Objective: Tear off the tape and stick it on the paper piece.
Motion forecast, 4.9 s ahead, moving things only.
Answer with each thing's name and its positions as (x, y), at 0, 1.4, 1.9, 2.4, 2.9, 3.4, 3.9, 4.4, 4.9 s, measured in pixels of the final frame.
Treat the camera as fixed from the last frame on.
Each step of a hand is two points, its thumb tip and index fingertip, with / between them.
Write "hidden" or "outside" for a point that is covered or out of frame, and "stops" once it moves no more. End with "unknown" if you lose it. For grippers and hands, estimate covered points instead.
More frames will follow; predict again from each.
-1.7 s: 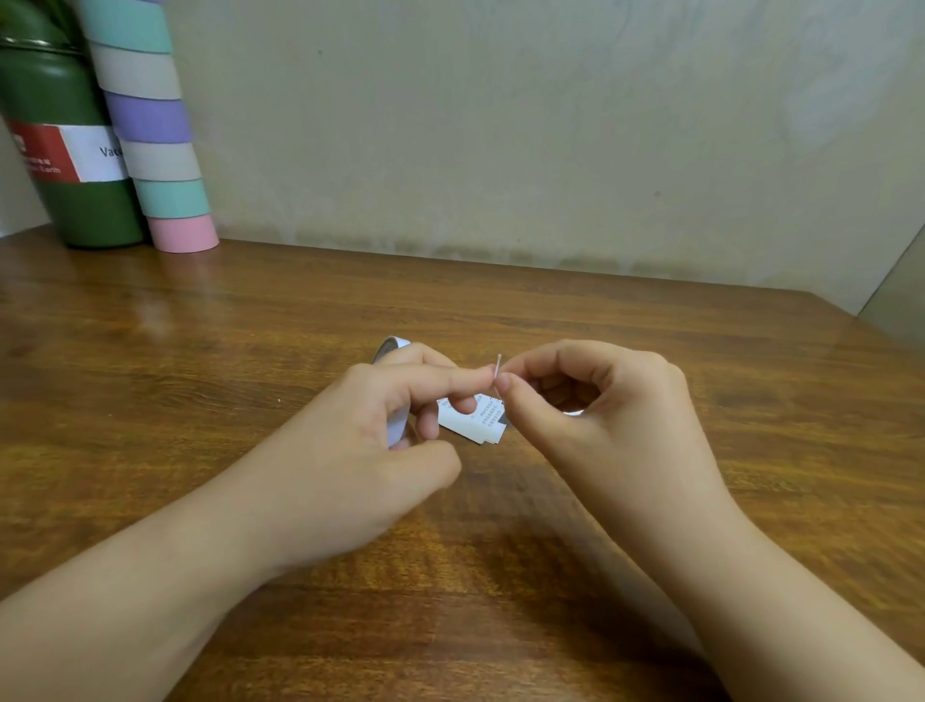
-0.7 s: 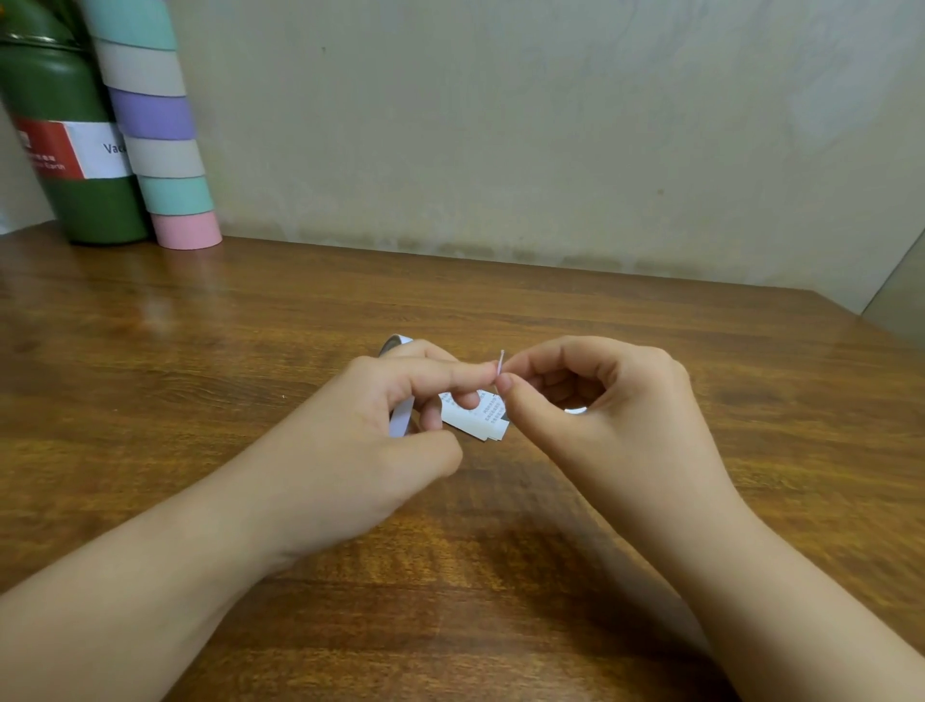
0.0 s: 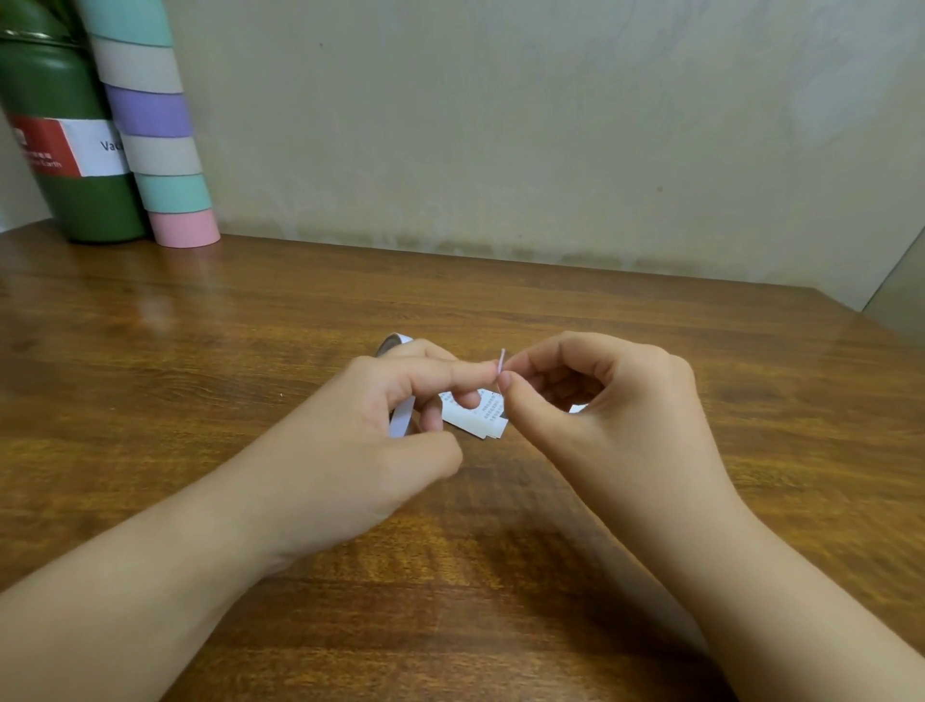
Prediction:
thin white tape roll: (397, 386) (375, 370) (345, 356) (350, 359) (353, 362) (353, 363) (347, 363) (349, 375) (287, 364)
small translucent tape piece: (500, 365) (479, 360) (447, 352) (459, 376) (463, 392) (463, 393) (464, 399) (471, 376) (508, 324)
white tape backing strip: (503, 362) (545, 346) hidden hidden hidden hidden hidden hidden hidden
left hand: (454, 452)/(532, 378) (440, 419)/(504, 375) (421, 394)/(469, 369) (437, 410)/(471, 392) (436, 421)/(463, 411) (438, 425)/(467, 410) (439, 432)/(473, 411) (472, 424)/(485, 368) (415, 368)/(418, 386)
right hand: (497, 380)/(498, 391) (548, 347)/(560, 378) (637, 373)/(635, 387) (530, 354)/(513, 340) (458, 406)/(456, 401) (455, 407)/(464, 408) (453, 408)/(461, 424) (517, 374)/(464, 394) (473, 411)/(495, 317)

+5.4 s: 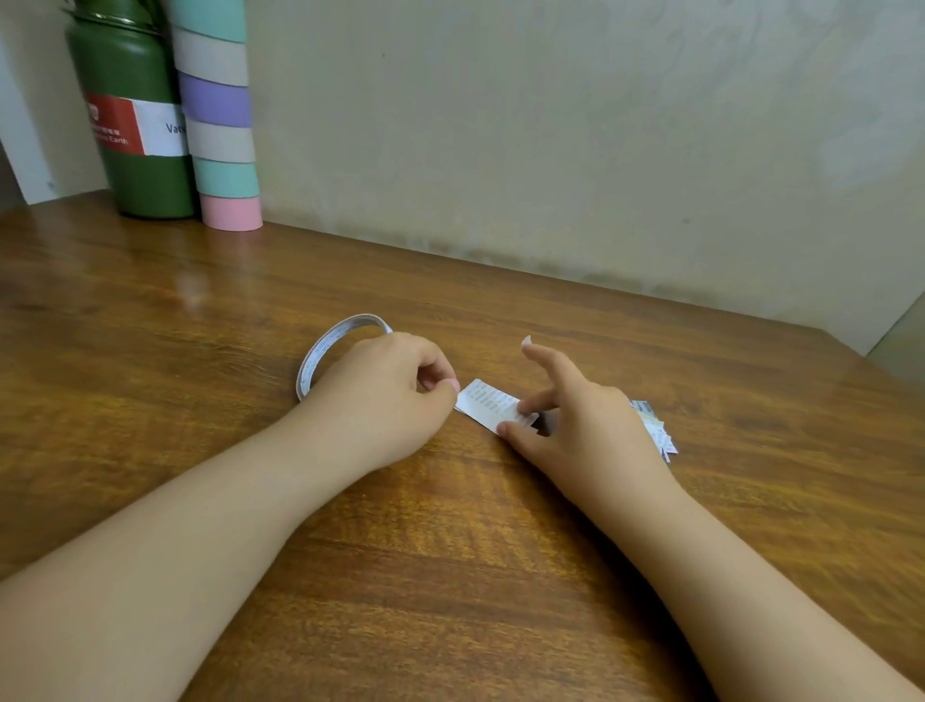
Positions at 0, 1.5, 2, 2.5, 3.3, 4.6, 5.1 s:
thin white tape roll: (345, 363) (340, 364) (336, 363) (382, 374) (394, 376) (399, 374) (385, 380)
small translucent tape piece: (528, 342) (510, 330) (507, 350) (511, 455) hidden hidden hidden
printed paper piece: (496, 407) (500, 426) (507, 480) stops
left hand: (453, 371)/(459, 384) (450, 375)/(458, 388) (467, 423)/(439, 429) (502, 494)/(498, 471) (481, 465)/(497, 474) (481, 473)/(508, 478) (473, 488)/(494, 498)
right hand: (495, 419)/(518, 326) (525, 403)/(505, 313) (517, 495)/(501, 340) (535, 453)/(505, 464) (525, 469)/(493, 483) (547, 464)/(503, 472) (556, 455)/(513, 462)

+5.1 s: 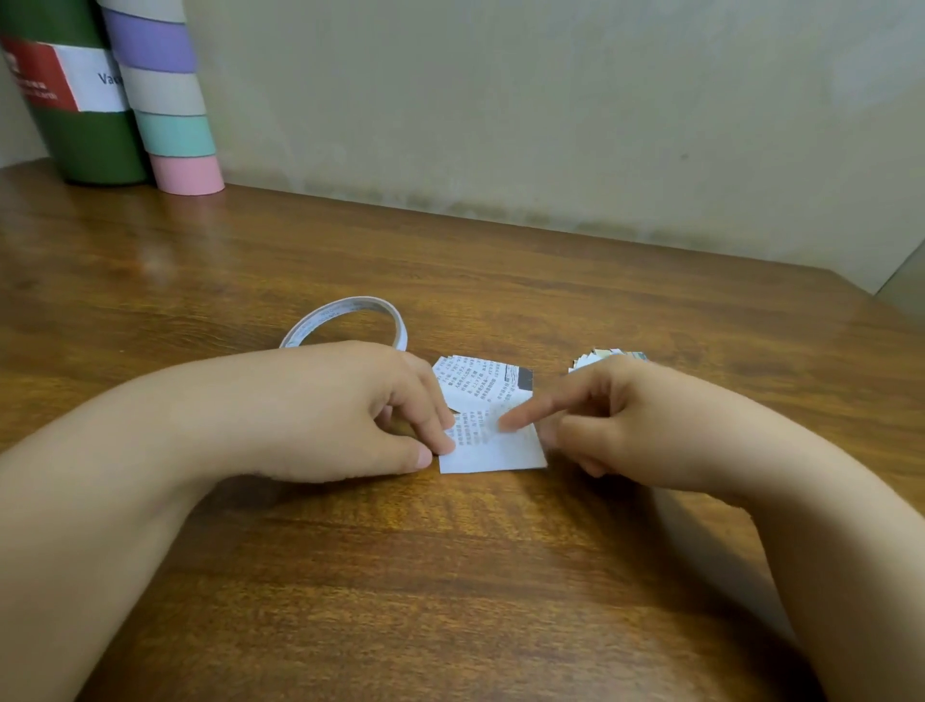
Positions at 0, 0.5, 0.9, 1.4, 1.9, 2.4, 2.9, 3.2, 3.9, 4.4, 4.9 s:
thin white tape roll: (344, 340) (345, 344) (354, 347) (359, 352) (355, 345) (352, 348) (352, 349) (352, 349) (345, 353) (362, 335) (384, 313)
printed paper piece: (493, 440) (493, 440) (493, 440) (493, 440) hidden hidden hidden hidden (496, 436) (523, 334) (511, 294)
printed paper piece: (478, 381) (469, 381) (523, 320) (502, 437) (500, 436) (499, 437) (499, 438) (499, 438) (498, 433) (525, 337) (515, 305)
left hand: (449, 453)/(473, 462) (452, 461)/(466, 461) (454, 472)/(477, 457) (451, 475)/(480, 453) (442, 450)/(461, 445) (451, 450)/(480, 439) (450, 451)/(478, 443) (450, 454)/(480, 441) (450, 444)/(482, 435) (473, 355)/(452, 370) (483, 308)/(470, 345)
right hand: (542, 413)/(494, 423) (470, 384)/(492, 376) (541, 306)/(544, 337) (485, 399)/(510, 421) (480, 402)/(501, 420) (478, 403)/(495, 413) (480, 402)/(496, 415) (481, 404)/(499, 417) (477, 449)/(517, 419) (521, 342)/(539, 355) (535, 315)/(524, 321)

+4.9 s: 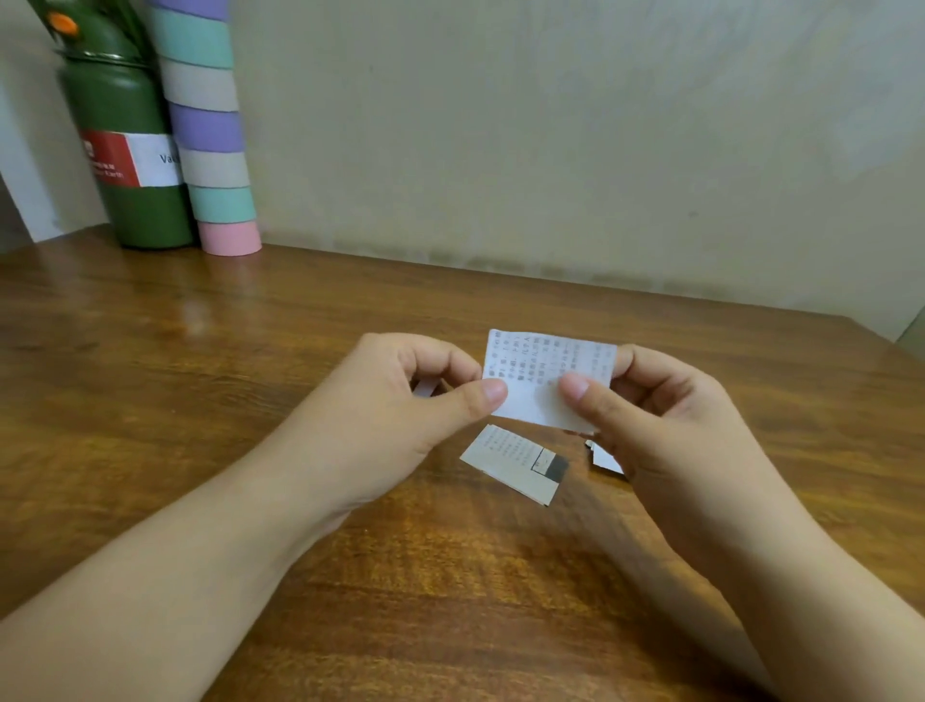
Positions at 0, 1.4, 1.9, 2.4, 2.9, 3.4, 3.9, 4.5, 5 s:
thin white tape roll: (423, 386) hidden hidden (445, 375) (418, 393) (395, 409) (375, 423) stops
printed paper piece: (546, 381) (537, 366) (537, 367) (554, 377) (546, 390) (521, 447) (509, 518) stops
printed paper piece: (546, 381) (537, 366) (537, 366) (554, 376) (546, 390) (521, 447) (509, 518) stops
left hand: (514, 380)/(504, 418) (504, 369)/(496, 396) (503, 371)/(495, 392) (523, 381)/(522, 410) (526, 367)/(523, 403) (497, 428)/(476, 453) (496, 502)/(468, 498) stops
right hand: (564, 389)/(552, 391) (569, 379)/(589, 386) (568, 376)/(592, 386) (552, 368)/(539, 388) (546, 383)/(545, 412) (530, 418)/(565, 467) (494, 496)/(557, 500) stops

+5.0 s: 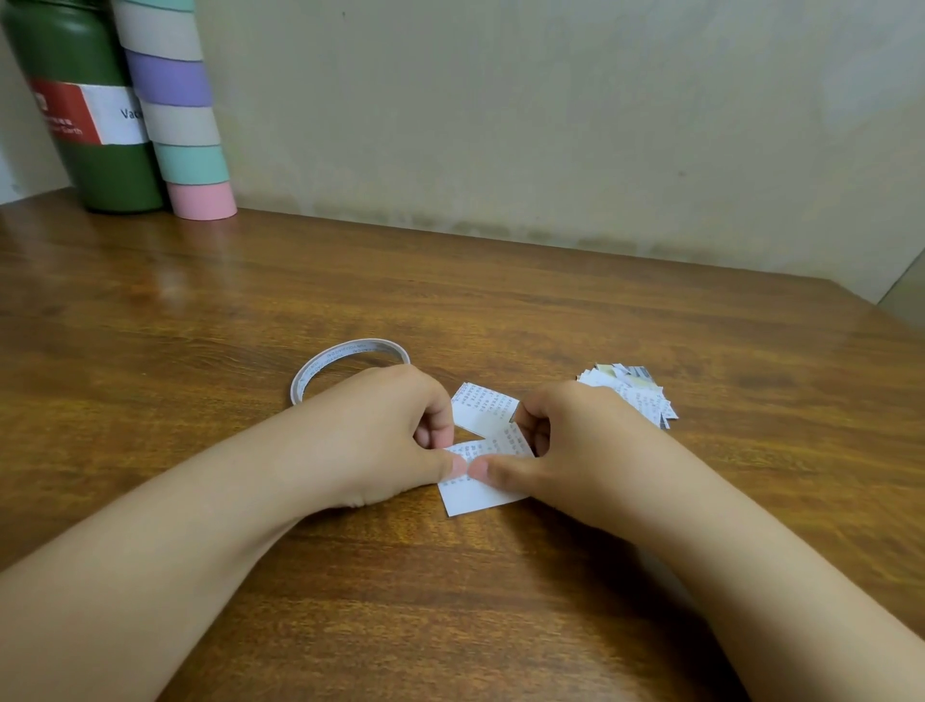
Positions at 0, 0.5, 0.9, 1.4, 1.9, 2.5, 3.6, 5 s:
thin white tape roll: (351, 381) (352, 379) (352, 380) (351, 380) (371, 361) (396, 336) (489, 350) (466, 342)
printed paper piece: (486, 470) (486, 471) (488, 474) (485, 471) (548, 389) (603, 389) hidden hidden
printed paper piece: (486, 470) (486, 471) (488, 474) (485, 471) (548, 389) (603, 389) hidden hidden
left hand: (473, 457)/(446, 455) (474, 457)/(445, 454) (470, 457)/(445, 454) (474, 457)/(447, 452) (445, 367)/(462, 374) (401, 344)/(416, 314) (500, 372)/(491, 328) (489, 363)/(518, 371)
right hand: (468, 454)/(532, 451) (464, 458)/(529, 452) (477, 442)/(532, 449) (464, 453)/(527, 450) (572, 362)/(586, 384) (626, 361)/(636, 385) (533, 344)/(524, 322) (492, 351)/(504, 277)

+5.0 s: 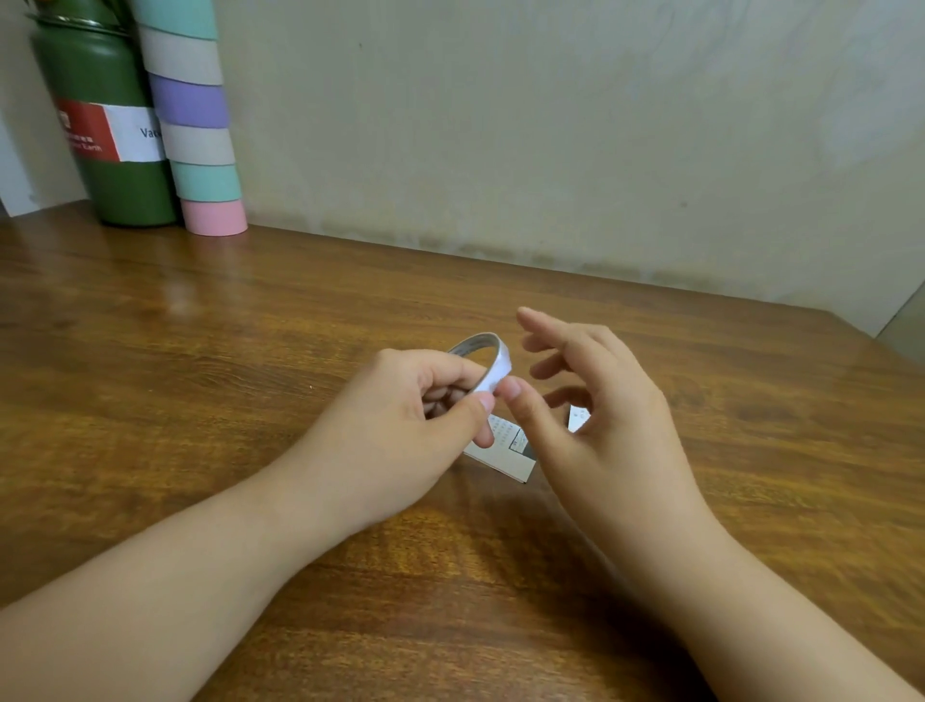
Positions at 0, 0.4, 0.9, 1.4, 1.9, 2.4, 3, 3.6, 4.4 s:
thin white tape roll: (471, 372) (474, 384) (475, 388) (470, 394) (435, 371) (403, 351) (424, 372) stops
small white tape piece: hidden hidden hidden hidden (484, 385) (515, 329) (485, 315) (457, 329) (449, 333)
left hand: (493, 394)/(522, 403) (496, 398)/(513, 425) (492, 390)/(493, 436) (492, 390)/(477, 440) (505, 382)/(501, 429) (402, 308)/(442, 291) (451, 388)/(506, 352) (455, 348)/(471, 360) (447, 325)/(460, 355)
right hand: (497, 382)/(510, 310) (492, 397)/(502, 395) (494, 391)/(489, 349) (492, 398)/(502, 403) (489, 385)/(490, 396) (535, 351)/(500, 334) (527, 396)/(475, 317) (514, 394)/(457, 325) (516, 387)/(463, 328)

